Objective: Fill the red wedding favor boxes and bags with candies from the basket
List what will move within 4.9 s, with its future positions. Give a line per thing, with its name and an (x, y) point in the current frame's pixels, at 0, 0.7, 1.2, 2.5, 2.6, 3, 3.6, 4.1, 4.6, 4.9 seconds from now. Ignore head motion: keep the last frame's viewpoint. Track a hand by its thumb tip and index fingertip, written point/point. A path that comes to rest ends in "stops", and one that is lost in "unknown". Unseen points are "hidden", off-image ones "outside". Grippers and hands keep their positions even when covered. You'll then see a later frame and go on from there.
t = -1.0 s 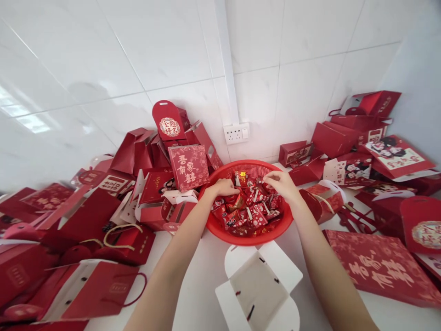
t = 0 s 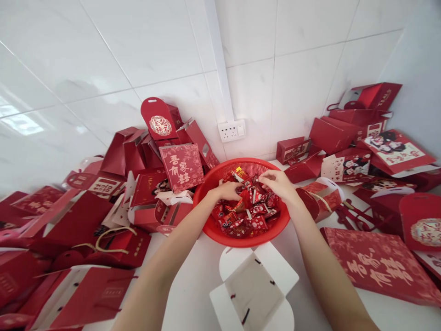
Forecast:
handful of red wrapped candies: hidden (247, 190) (255, 178) (265, 173) (265, 172) (264, 172) (263, 173) (266, 173) stops
left hand: (241, 199)/(243, 188) (241, 191)/(249, 183) (253, 179)/(255, 172) (254, 209)/(254, 205) (259, 209)/(256, 206) (265, 198)/(251, 199) (252, 180)/(251, 185) (260, 180)/(257, 183) (259, 184)/(257, 179) (255, 191)/(257, 182)
right hand: (257, 179)/(259, 181) (257, 179)/(259, 181) (253, 180)/(257, 181) (260, 174)/(265, 174) (260, 173)/(264, 174) (262, 172)/(266, 172) (260, 177)/(265, 172) (259, 177)/(265, 172) (261, 174)/(266, 169) (262, 174)/(267, 169)

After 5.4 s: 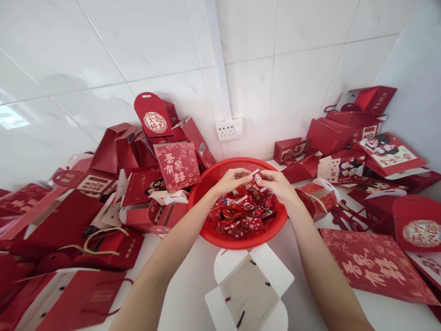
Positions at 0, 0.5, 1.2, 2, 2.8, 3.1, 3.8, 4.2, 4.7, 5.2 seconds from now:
handful of red wrapped candies: (260, 179) (264, 172) stops
left hand: (254, 179)/(254, 179) (242, 171)/(243, 172) (246, 193)/(249, 179) (246, 180)/(235, 183) (243, 165)/(245, 170) (237, 184)/(240, 179) (243, 182)/(239, 184) (246, 175)/(239, 178) (238, 177)/(241, 176) (246, 185)/(244, 187)
right hand: (254, 182)/(255, 179) (257, 175)/(263, 171) (259, 174)/(264, 170) (259, 171)/(263, 170) (258, 170)/(263, 169) (259, 167)/(265, 168) (260, 167)/(265, 169) (260, 170)/(262, 167) (260, 172)/(264, 167) (260, 174)/(264, 169)

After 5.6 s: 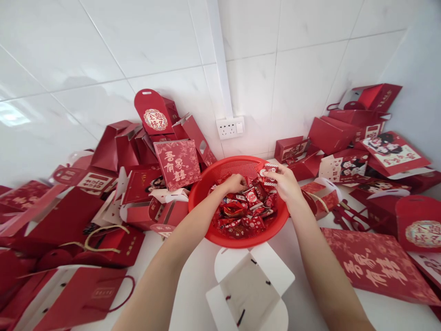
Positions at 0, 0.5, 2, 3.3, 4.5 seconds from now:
left hand: (245, 186)/(245, 188) (247, 178)/(246, 179) (247, 187)/(251, 183) (257, 209)/(257, 209) (255, 200)/(254, 198)

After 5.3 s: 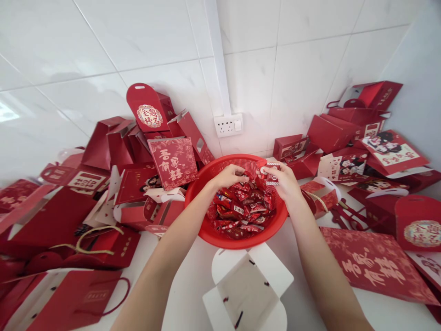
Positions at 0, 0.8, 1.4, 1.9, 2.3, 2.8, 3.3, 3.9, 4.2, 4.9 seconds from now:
left hand: (250, 180)/(247, 183) (248, 213)/(251, 205) (240, 217)/(245, 212) (244, 185)/(245, 186) (260, 223)/(267, 209) (239, 187)/(245, 187) (257, 229)/(262, 218) (244, 225)/(255, 225) (245, 207)/(254, 208) (246, 178)/(241, 183)

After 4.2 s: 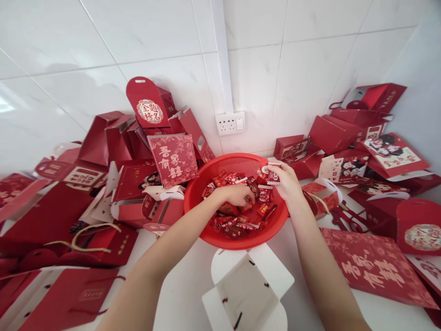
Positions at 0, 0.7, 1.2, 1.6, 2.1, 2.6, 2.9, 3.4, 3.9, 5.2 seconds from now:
handful of red wrapped candies: (271, 174) (271, 174) (271, 174) (271, 174) (271, 174) (270, 175) (271, 175) (288, 186) (311, 226) (239, 259)
red candy packet with white dots: hidden hidden hidden hidden (248, 201) (246, 184) (248, 174) (239, 227) (239, 287) outside
left hand: (245, 207)/(254, 208) (247, 178)/(242, 183) (245, 202)/(250, 206) (243, 231)/(242, 225) (250, 201)/(245, 204) (250, 180)/(241, 185) (253, 171)/(244, 178) (244, 211)/(242, 217) (247, 267)/(244, 271) (217, 276)/(226, 250)
right hand: (265, 166)/(268, 164) (265, 166)/(267, 164) (264, 166)/(268, 165) (264, 167)/(267, 166) (264, 167)/(267, 165) (264, 167)/(266, 165) (262, 168)/(266, 165) (277, 178)/(279, 172) (290, 220)/(292, 213) (221, 259)/(223, 264)

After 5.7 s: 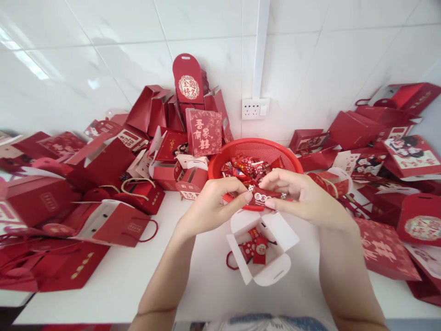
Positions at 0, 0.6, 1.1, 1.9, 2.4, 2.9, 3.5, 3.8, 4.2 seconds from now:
red favor box with white flaps: (258, 248) (258, 248) (262, 252) (267, 256) (266, 257) (264, 258) (272, 252) stops
handful of red wrapped candies: (263, 196) (258, 243) (255, 256) (259, 262) (261, 264) (264, 267) (264, 267) hidden hidden
left hand: (253, 193)/(247, 204) (243, 195)/(243, 194) (245, 221)/(249, 222) (247, 222)/(246, 224) (244, 219)/(250, 215) (245, 222)/(243, 223) (242, 266)/(256, 248) (258, 242)/(253, 238) (258, 238)/(257, 231)
right hand: (264, 202)/(262, 192) (261, 225)/(252, 227) (265, 250)/(253, 255) (267, 256)/(261, 259) unknown

